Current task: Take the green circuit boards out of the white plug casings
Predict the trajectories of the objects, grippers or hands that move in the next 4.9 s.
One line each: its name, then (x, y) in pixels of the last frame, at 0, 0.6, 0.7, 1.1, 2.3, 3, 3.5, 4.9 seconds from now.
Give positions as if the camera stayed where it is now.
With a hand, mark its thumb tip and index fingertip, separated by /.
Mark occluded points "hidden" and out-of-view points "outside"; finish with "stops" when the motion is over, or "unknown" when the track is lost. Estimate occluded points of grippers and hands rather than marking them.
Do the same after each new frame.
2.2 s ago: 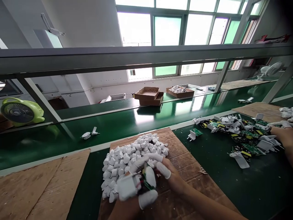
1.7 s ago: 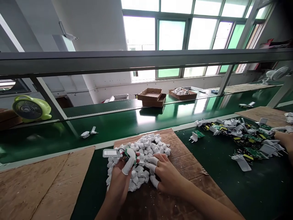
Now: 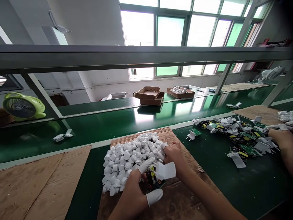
green circuit board with white plug casing: (157, 175) (156, 175) (157, 177) (164, 190) (165, 206) (162, 203) (164, 201) (82, 154)
left hand: (159, 190)/(149, 168) (151, 187)/(146, 168) (153, 188)/(145, 165) (159, 204)/(150, 165) (157, 182)/(164, 176) outside/(166, 179) outside/(164, 178) (83, 152)/(85, 150)
right hand: (168, 157)/(165, 159) (159, 165)/(155, 156) (161, 170)/(155, 161) (168, 182)/(162, 178) (175, 191)/(164, 204) outside/(169, 212) (180, 182)/(164, 208) unknown

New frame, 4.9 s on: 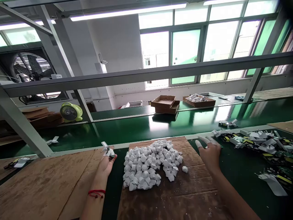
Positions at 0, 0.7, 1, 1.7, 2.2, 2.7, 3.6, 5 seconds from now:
green circuit board with white plug casing: (108, 151) (111, 143) stops
green circuit board with white plug casing: hidden (190, 143) (171, 168) (144, 157) (150, 163) (164, 178) (164, 176) (169, 181)
small white pad: (185, 169) (185, 169) (185, 169) hidden hidden hidden (167, 177) (171, 180)
left hand: (109, 150)/(111, 148) (124, 144)/(127, 138) (162, 172)/(159, 154) (143, 156)/(149, 155) (152, 164)/(154, 159) (164, 184)/(167, 168) (166, 186)/(168, 163) (176, 194)/(170, 165)

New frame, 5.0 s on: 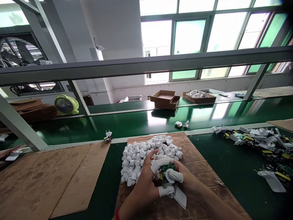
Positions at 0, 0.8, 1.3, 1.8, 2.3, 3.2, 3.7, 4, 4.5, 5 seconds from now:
green circuit board with white plug casing: (170, 179) (171, 180) (171, 182) (171, 182) (173, 183) (171, 179) (168, 175) (174, 167) (173, 165) (165, 171)
small white pad: (170, 175) (171, 177) (171, 176) (169, 176) (173, 180) (169, 174) (165, 170) (172, 159) (172, 158) (160, 155)
left hand: (176, 191)/(170, 161) (176, 195)/(172, 162) (178, 196)/(171, 166) (176, 195)/(169, 170) (177, 193)/(173, 166) (169, 184)/(168, 158) (167, 178)/(159, 149) (166, 180)/(165, 154) (165, 176)/(166, 154) (163, 173)/(160, 154)
right hand: (167, 173)/(157, 159) (169, 169)/(166, 174) (170, 174)/(168, 183) (166, 184)/(165, 183) (167, 181)/(160, 172) (166, 178)/(159, 173) (167, 175)/(159, 165) (172, 163)/(167, 156) (171, 160)/(163, 151) (173, 168)/(164, 191)

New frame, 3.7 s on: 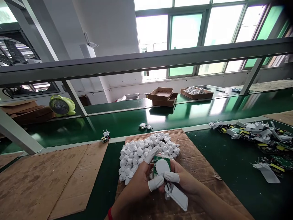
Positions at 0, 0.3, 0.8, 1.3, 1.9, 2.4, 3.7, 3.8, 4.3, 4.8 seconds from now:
green circuit board with white plug casing: (165, 173) (171, 165) (170, 163) (162, 169) (141, 152) (149, 156) (145, 155) (145, 155) (150, 157) (149, 158)
small white pad: (163, 167) (169, 157) (169, 155) (156, 153) (143, 152) (151, 157) (149, 156) (149, 156) (153, 159) (152, 159)
left hand: (164, 176)/(156, 147) (163, 177)/(162, 152) (162, 174)/(162, 152) (160, 171)/(157, 152) (138, 151)/(145, 149) (147, 154)/(154, 149) (143, 153)/(152, 156) (144, 154)/(152, 155) (151, 158)/(154, 157) (150, 157)/(153, 157)
right hand: (163, 173)/(156, 163) (168, 161)/(165, 154) (168, 158)/(161, 149) (170, 166)/(161, 188) (160, 177)/(157, 173) (156, 175)/(154, 177) (157, 165)/(156, 164) (158, 162)/(156, 161) (160, 159)/(158, 155) (160, 161)/(156, 154)

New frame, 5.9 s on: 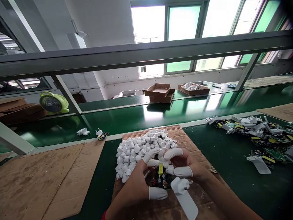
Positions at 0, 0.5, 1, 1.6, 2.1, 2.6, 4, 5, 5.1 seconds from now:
green circuit board with white plug casing: (167, 180) (170, 193) (166, 196) (168, 190) (170, 189) (170, 187) (167, 178) (165, 169) (164, 170)
left hand: (170, 198)/(157, 149) outside/(164, 156) outside/(165, 159) outside/(162, 158) (165, 215)/(162, 152) (166, 212)/(164, 157) (165, 195)/(155, 147) (169, 186)/(156, 147) (168, 184)/(155, 146)
right hand: (176, 175)/(166, 159) (183, 189)/(172, 185) (186, 196)/(173, 192) (180, 194)/(169, 193) (175, 188)/(162, 182) (177, 180)/(164, 183) (169, 162)/(160, 171) (163, 161)/(159, 165) (163, 161)/(159, 164)

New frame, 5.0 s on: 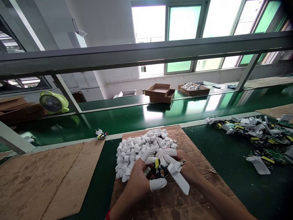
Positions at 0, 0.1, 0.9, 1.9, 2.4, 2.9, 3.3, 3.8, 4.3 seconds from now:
green circuit board with white plug casing: (165, 169) (164, 169) (171, 145) (159, 130) (161, 125) (161, 122) stops
small white pad: hidden hidden (170, 149) hidden hidden (158, 121) stops
left hand: (169, 186)/(156, 147) (168, 184)/(155, 146) (166, 169)/(161, 152) (169, 175)/(166, 154) (167, 174)/(167, 158) (131, 144)/(134, 137) (116, 141)/(118, 136) (108, 149)/(105, 149) (109, 141)/(102, 143)
right hand: (163, 161)/(159, 165) (163, 161)/(159, 164) (172, 142)/(172, 141) (190, 132)/(173, 135) unknown

